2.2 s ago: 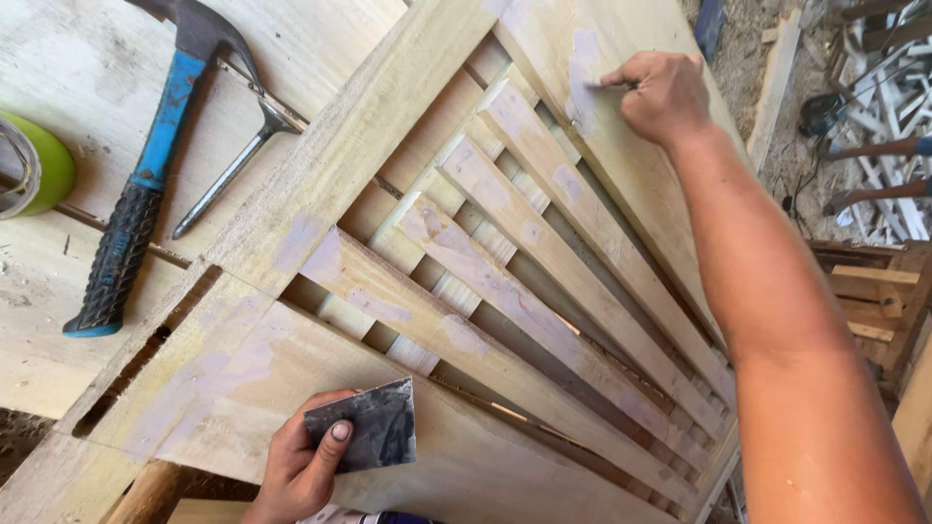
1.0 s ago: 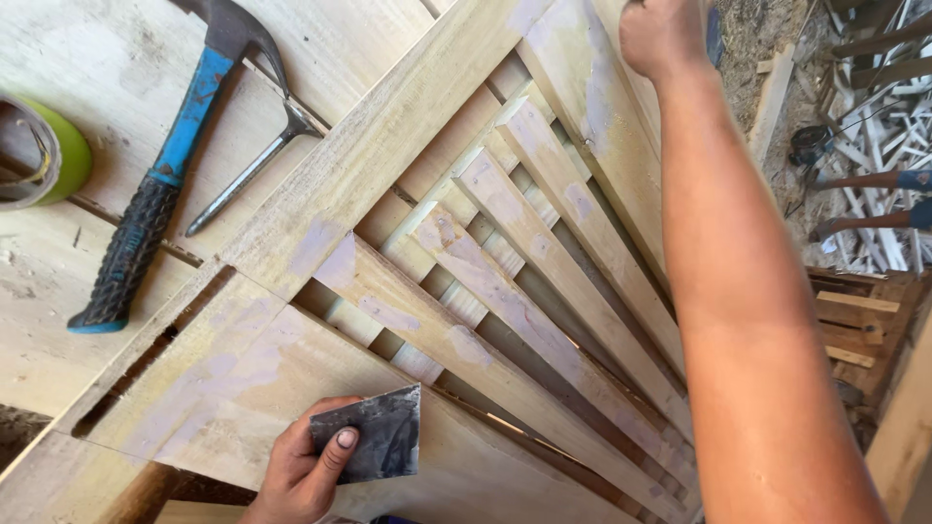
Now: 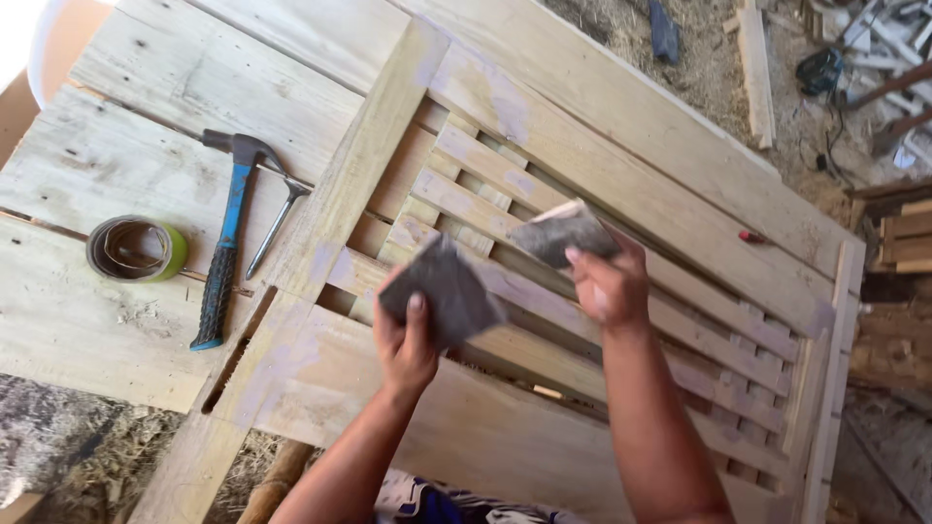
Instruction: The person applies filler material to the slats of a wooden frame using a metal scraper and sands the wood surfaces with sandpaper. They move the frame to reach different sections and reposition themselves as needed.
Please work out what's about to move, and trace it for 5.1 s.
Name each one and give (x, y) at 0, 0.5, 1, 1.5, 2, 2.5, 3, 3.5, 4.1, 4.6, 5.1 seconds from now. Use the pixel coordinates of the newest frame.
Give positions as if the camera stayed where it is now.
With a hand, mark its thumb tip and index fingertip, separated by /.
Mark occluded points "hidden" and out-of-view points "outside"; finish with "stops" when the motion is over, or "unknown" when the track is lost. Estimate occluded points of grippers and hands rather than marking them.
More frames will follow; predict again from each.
large dark metal scraper plate: (443, 294) (485, 253) (381, 267) (408, 383) (395, 368) (626, 371) outside outside outside outside outside
small metal scraper blade: (564, 236) (564, 285) (550, 182) (527, 145) (547, 187) (650, 433) outside outside outside outside outside
left hand: (414, 301)/(406, 271) (462, 252)/(456, 222) (360, 281)/(345, 258) (392, 382)/(396, 364) (379, 368)/(383, 348) (603, 360)/(603, 328) outside outside outside outside outside
right hand: (577, 255)/(571, 215) (590, 299)/(554, 279) (567, 187)/(538, 176) (546, 155)/(525, 140) (562, 192)/(541, 181) (629, 453)/(628, 420) outside outside outside outside outside

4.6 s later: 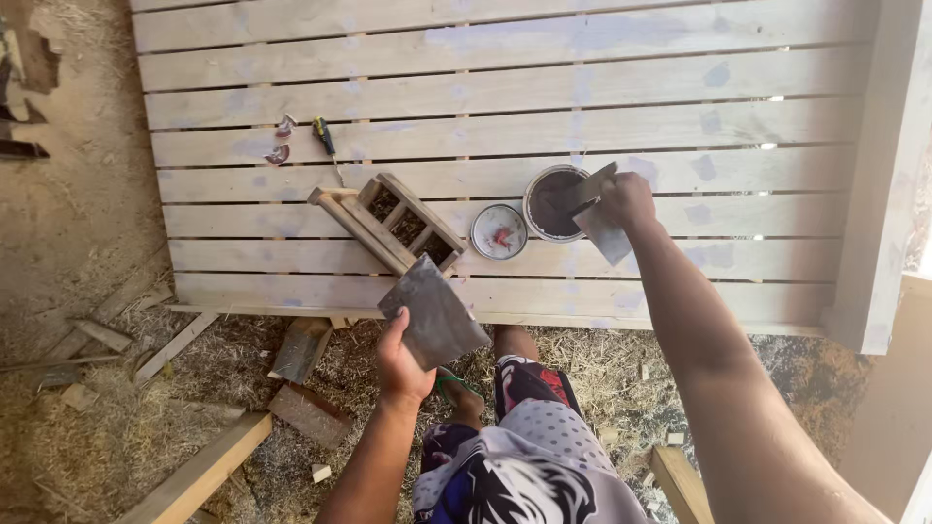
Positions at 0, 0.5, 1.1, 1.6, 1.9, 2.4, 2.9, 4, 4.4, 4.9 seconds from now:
large dark metal scraper plate: (433, 314) (494, 253) (562, 224) (547, 263) (536, 265) (543, 266) (436, 293) (401, 320) stops
small metal scraper blade: (604, 231) (609, 301) (738, 413) (778, 459) (808, 495) outside (663, 309) (513, 240) (511, 240) (512, 255)
flat wooden stirring stick: (588, 189) (609, 232) (709, 303) (669, 359) (681, 409) (763, 416) (632, 240) (600, 216) stops
left hand: (400, 312)/(418, 293) (476, 241)/(486, 230) (546, 200)/(570, 202) (526, 227)/(556, 236) (507, 240)/(535, 243) (505, 247)/(539, 242) (403, 280)/(434, 269) (372, 318)/(392, 301) stops
right hand: (601, 182)/(608, 191) (644, 258)/(626, 264) (802, 360)/(778, 351) (741, 418)/(733, 401) (775, 482)/(758, 456) outside/(925, 507) (677, 270)/(668, 276) (518, 251)/(512, 248) (514, 251)/(510, 250) (510, 259)/(509, 254)

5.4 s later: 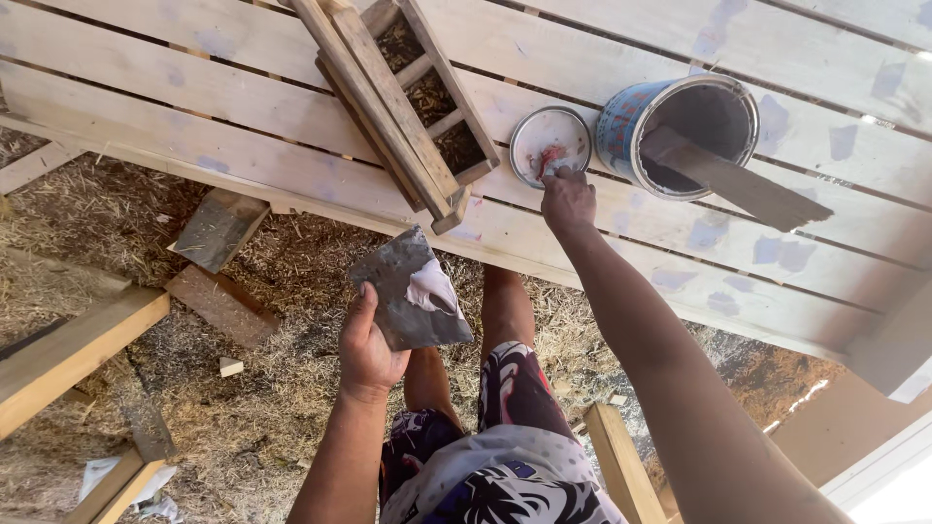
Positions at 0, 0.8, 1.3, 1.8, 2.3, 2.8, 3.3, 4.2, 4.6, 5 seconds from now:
large dark metal scraper plate: (411, 290) (403, 376) outside outside outside outside outside outside outside outside
small metal scraper blade: (550, 176) outside hidden outside outside outside outside outside outside outside
left hand: (363, 286)/(396, 261) (368, 422)/(393, 387) unknown
right hand: (551, 190)/(545, 188) outside/(624, 521) unknown

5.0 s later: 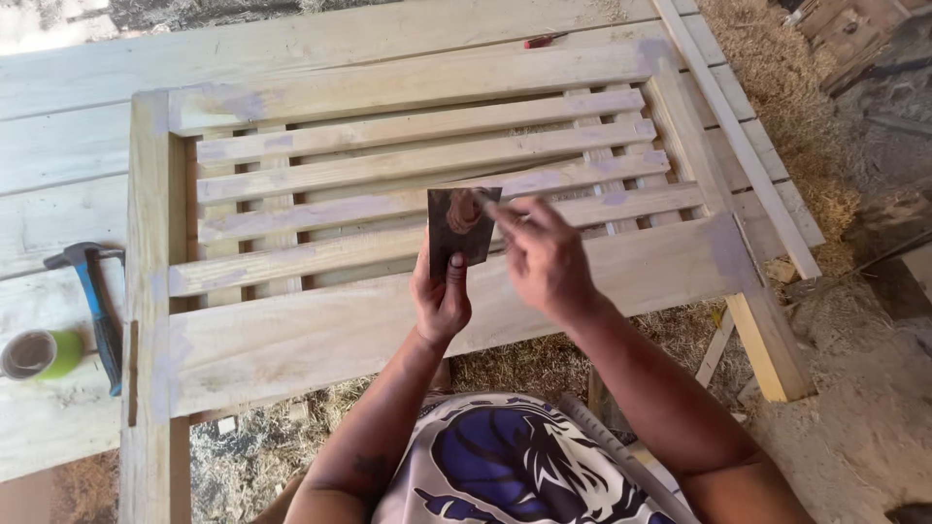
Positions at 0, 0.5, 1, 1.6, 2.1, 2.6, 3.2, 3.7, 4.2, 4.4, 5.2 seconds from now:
large dark metal scraper plate: (462, 226) (449, 230) (430, 210) (415, 212) (462, 245) (410, 211) (427, 230) (427, 231) (453, 205) (467, 232) (477, 252)
small metal scraper blade: (495, 211) (500, 230) (472, 224) (513, 219) (478, 198) (530, 188) (528, 225) (534, 230) (485, 246) (502, 224) (534, 268)
left hand: (457, 256)/(445, 221) (444, 259)/(426, 219) (423, 240)/(405, 202) (371, 225)/(376, 199) (441, 214)/(468, 224) (355, 209)/(373, 191) (386, 225)/(389, 213) (383, 225)/(393, 208) (432, 240)/(443, 191) (447, 249)/(453, 210) (446, 241)/(452, 218)
right hand: (516, 234)/(489, 203) (507, 242)/(482, 220) (488, 243)/(466, 228) (514, 228)/(494, 227) (482, 176)/(480, 168) (551, 201)/(552, 176) (524, 210)/(521, 197) (519, 242)/(529, 218) (471, 259)/(479, 264) (498, 231)/(508, 236) (509, 216)/(519, 172)

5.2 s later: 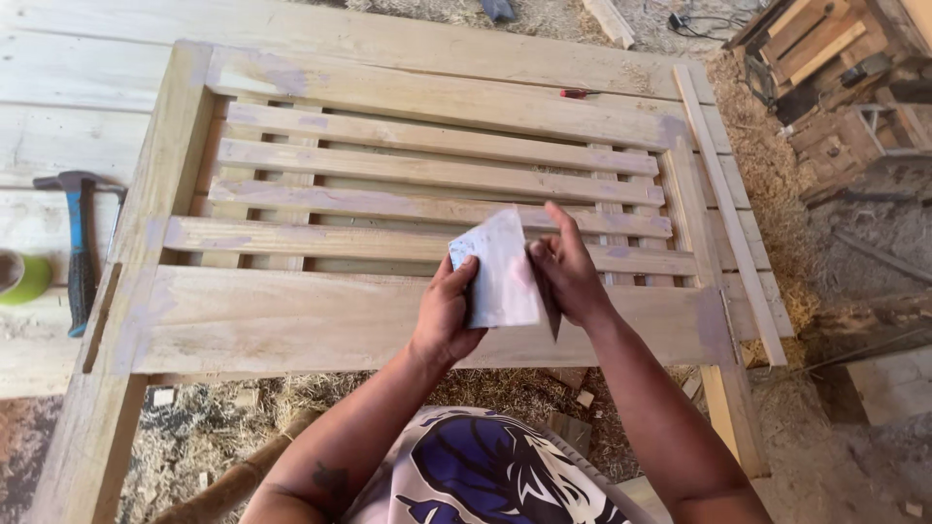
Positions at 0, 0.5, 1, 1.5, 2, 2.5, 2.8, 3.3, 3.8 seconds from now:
large dark metal scraper plate: (498, 271) (490, 250) (370, 162) (254, 161) (324, 257) stops
small metal scraper blade: (546, 298) (529, 313) (421, 180) (348, 66) (327, 66) (402, 78) (393, 78) (315, 80) (379, 86)
left hand: (472, 254)/(480, 233) (460, 240)/(466, 220) (355, 165)/(346, 142) (236, 172)/(228, 161) (305, 264)/(302, 254) (299, 263)/(299, 255) stops
right hand: (536, 244)/(548, 206) (511, 233)/(508, 206) (437, 199)/(412, 187) (348, 57)/(343, 70) (342, 58)/(329, 75) (416, 87)/(404, 95) (400, 69)/(392, 83) (322, 64)/(308, 73) (391, 88)/(382, 101)

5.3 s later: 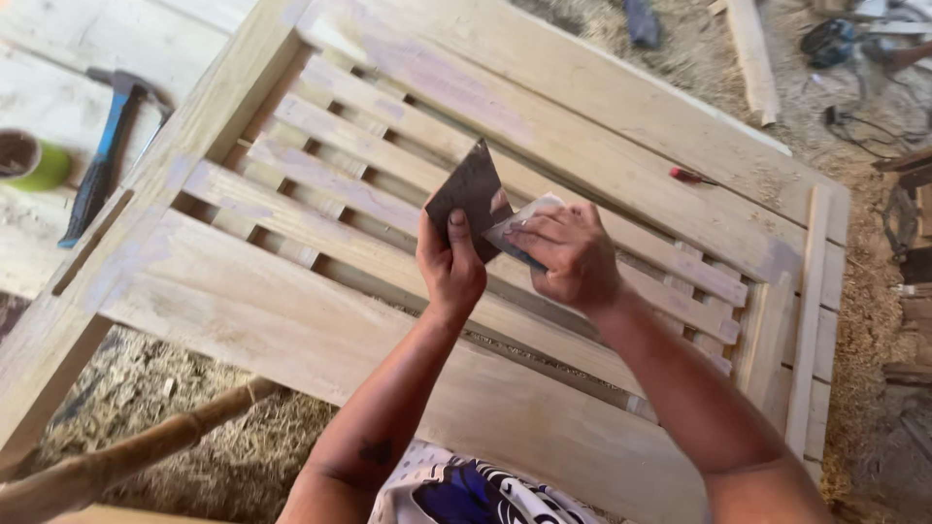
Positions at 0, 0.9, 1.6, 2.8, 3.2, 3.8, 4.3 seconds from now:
large dark metal scraper plate: (470, 202) (342, 271) (341, 260) (340, 269) stops
small metal scraper blade: (521, 233) (479, 75) (603, 143) (523, 89) (588, 133) (479, 89) (564, 131)
left hand: (459, 216)/(456, 195) (322, 276)/(326, 266) (320, 262)/(321, 251) (317, 272)/(319, 260) stops
right hand: (535, 258)/(509, 243) (499, 85)/(475, 88) (618, 159)/(594, 159) (540, 104)/(516, 108) (603, 148)/(580, 153) (490, 84)/(471, 88) (575, 144)/(556, 148)

